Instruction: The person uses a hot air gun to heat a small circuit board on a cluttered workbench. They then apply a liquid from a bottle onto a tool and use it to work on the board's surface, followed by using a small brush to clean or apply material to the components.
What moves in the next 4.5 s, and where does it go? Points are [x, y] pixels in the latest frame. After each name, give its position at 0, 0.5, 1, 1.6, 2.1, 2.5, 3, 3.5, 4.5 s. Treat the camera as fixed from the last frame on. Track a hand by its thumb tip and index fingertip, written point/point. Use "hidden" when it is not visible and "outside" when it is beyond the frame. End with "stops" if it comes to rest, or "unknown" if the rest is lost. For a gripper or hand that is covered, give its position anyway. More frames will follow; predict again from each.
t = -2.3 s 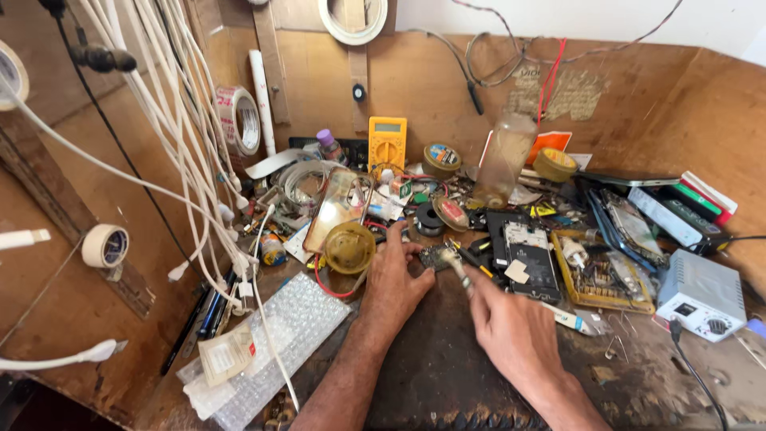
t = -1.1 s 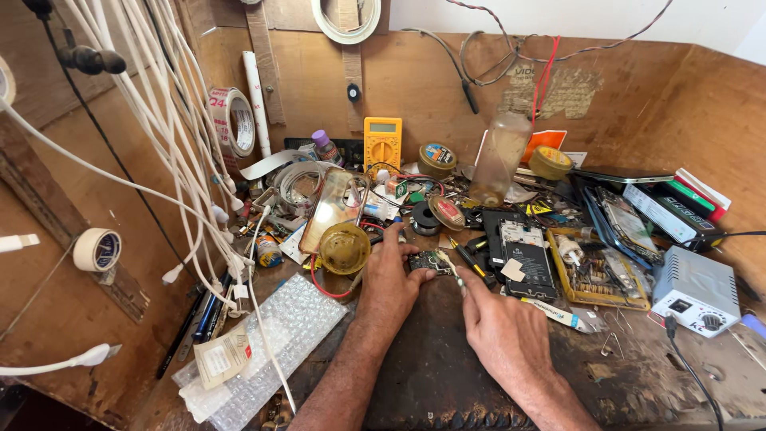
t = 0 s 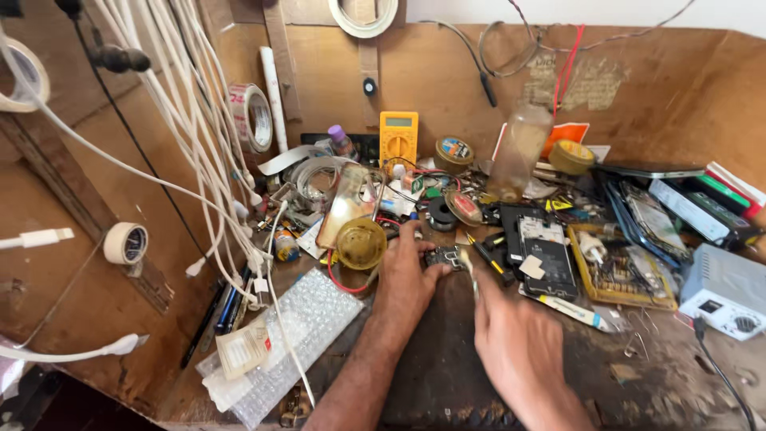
toothbrush: [475, 286] [480, 276] [474, 279] [471, 273] [479, 287] [473, 292] [469, 262] [468, 270] [465, 268]
right hand: [484, 293]/[481, 265] [481, 296]/[479, 270] [477, 292]/[477, 272] [476, 297]/[474, 270] [481, 299]/[475, 271] [481, 297]/[477, 271] [470, 282]/[465, 257] stops

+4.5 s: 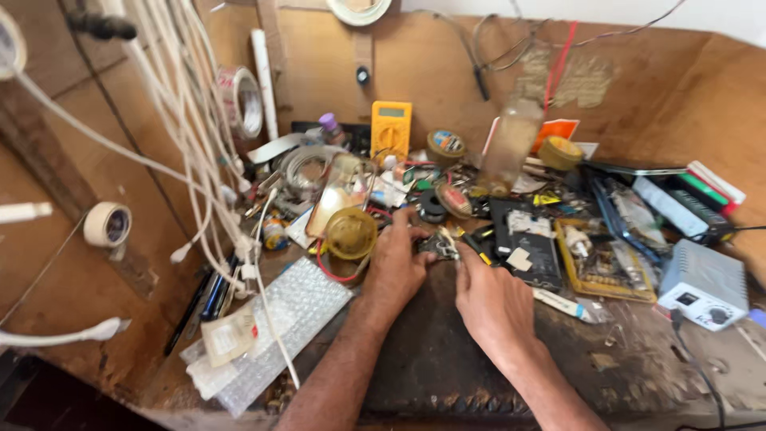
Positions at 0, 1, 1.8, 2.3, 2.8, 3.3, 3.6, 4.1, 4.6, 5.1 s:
toothbrush: [458, 260] [470, 262] [451, 276] [462, 257] [456, 273] [458, 265] [456, 263] [470, 256] [459, 261] [462, 276]

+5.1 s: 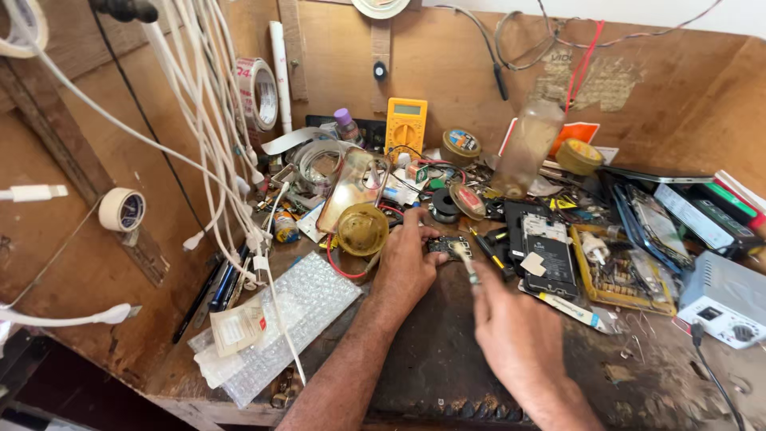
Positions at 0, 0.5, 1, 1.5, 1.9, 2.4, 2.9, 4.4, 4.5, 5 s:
small circuit board: [449, 248] [447, 246] [451, 247] [451, 247] [453, 251] [457, 248] [441, 231] [445, 252] stops
toothbrush: [473, 278] [483, 280] [479, 273] [466, 274] [495, 256] [521, 246] [521, 250] [478, 275] [469, 262] [467, 263]
left hand: [443, 250]/[427, 207] [443, 254]/[425, 211] [443, 256]/[425, 213] [444, 255]/[427, 212] [445, 255]/[428, 210] [465, 254]/[448, 222] [444, 225]/[430, 223] [441, 244]/[446, 239] [443, 245]/[450, 239] [438, 240]/[447, 238]
right hand: [485, 280]/[480, 249] [485, 291]/[485, 268] [479, 288]/[478, 265] [475, 281]/[474, 255] [498, 269]/[502, 247] [518, 262]/[532, 248] [518, 260]/[530, 247] [474, 283]/[469, 257] [470, 270]/[468, 246] [470, 272]/[467, 245]

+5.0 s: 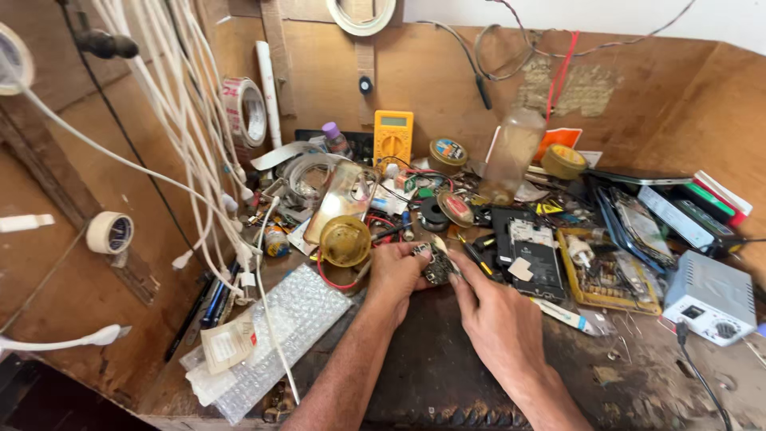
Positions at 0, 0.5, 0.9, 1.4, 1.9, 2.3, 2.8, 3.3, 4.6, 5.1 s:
toothbrush: [455, 269] [463, 278] [468, 276] [460, 274] [466, 282] [452, 284] [462, 277] [460, 269] [450, 269] [461, 262]
left hand: [428, 247]/[437, 245] [420, 239]/[430, 244] [418, 240]/[427, 242] [418, 242]/[428, 242] [410, 241]/[427, 240] [411, 237]/[423, 238] [409, 236]/[422, 238] [409, 235]/[422, 239] [441, 258]/[447, 246] [437, 256]/[442, 242]
right hand: [458, 278]/[455, 252] [464, 293]/[458, 266] [463, 291]/[456, 262] [458, 288]/[453, 259] [466, 286]/[463, 263] [462, 291]/[457, 260] [464, 285]/[458, 260] [459, 284]/[455, 260] [456, 275]/[451, 251] [460, 271]/[457, 248]

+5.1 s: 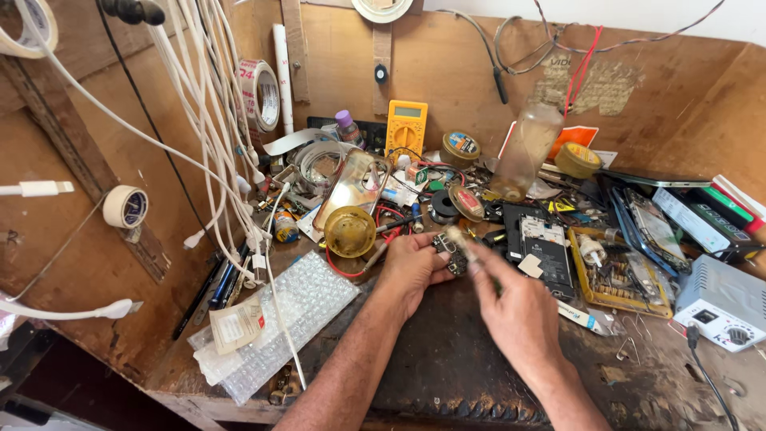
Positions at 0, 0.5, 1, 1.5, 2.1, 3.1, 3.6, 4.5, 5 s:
small circuit board: [450, 253] [446, 246] [437, 241] [437, 236] [469, 250] [447, 238] [443, 243] [451, 250] [446, 244]
toothbrush: [472, 257] [472, 259] [471, 261] [487, 253] [505, 246] [487, 246] [458, 271] [474, 252] [475, 259]
left hand: [446, 251]/[452, 237] [438, 248]/[442, 234] [430, 246]/[434, 230] [431, 240]/[435, 224] [450, 255]/[472, 228] [445, 244]/[442, 225] [442, 246]/[445, 231] [439, 254]/[448, 238] [435, 248]/[440, 232]
right hand: [470, 266]/[468, 243] [471, 273]/[469, 250] [473, 274]/[469, 248] [489, 263]/[491, 246] [484, 244]/[481, 251] [490, 260]/[482, 252] [459, 267]/[455, 239] [461, 255]/[459, 233] [466, 261]/[462, 239]

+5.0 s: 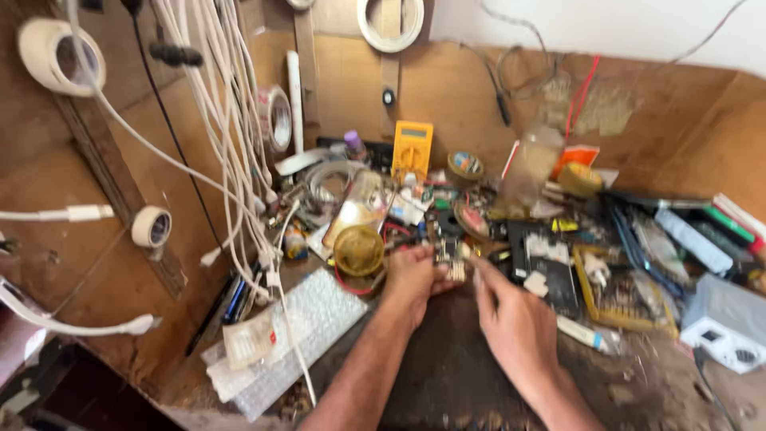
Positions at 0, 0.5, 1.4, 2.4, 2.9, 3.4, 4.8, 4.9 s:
toothbrush: [478, 274] [472, 274] [477, 272] [461, 255] [471, 264] [474, 268] [475, 268] [469, 266]

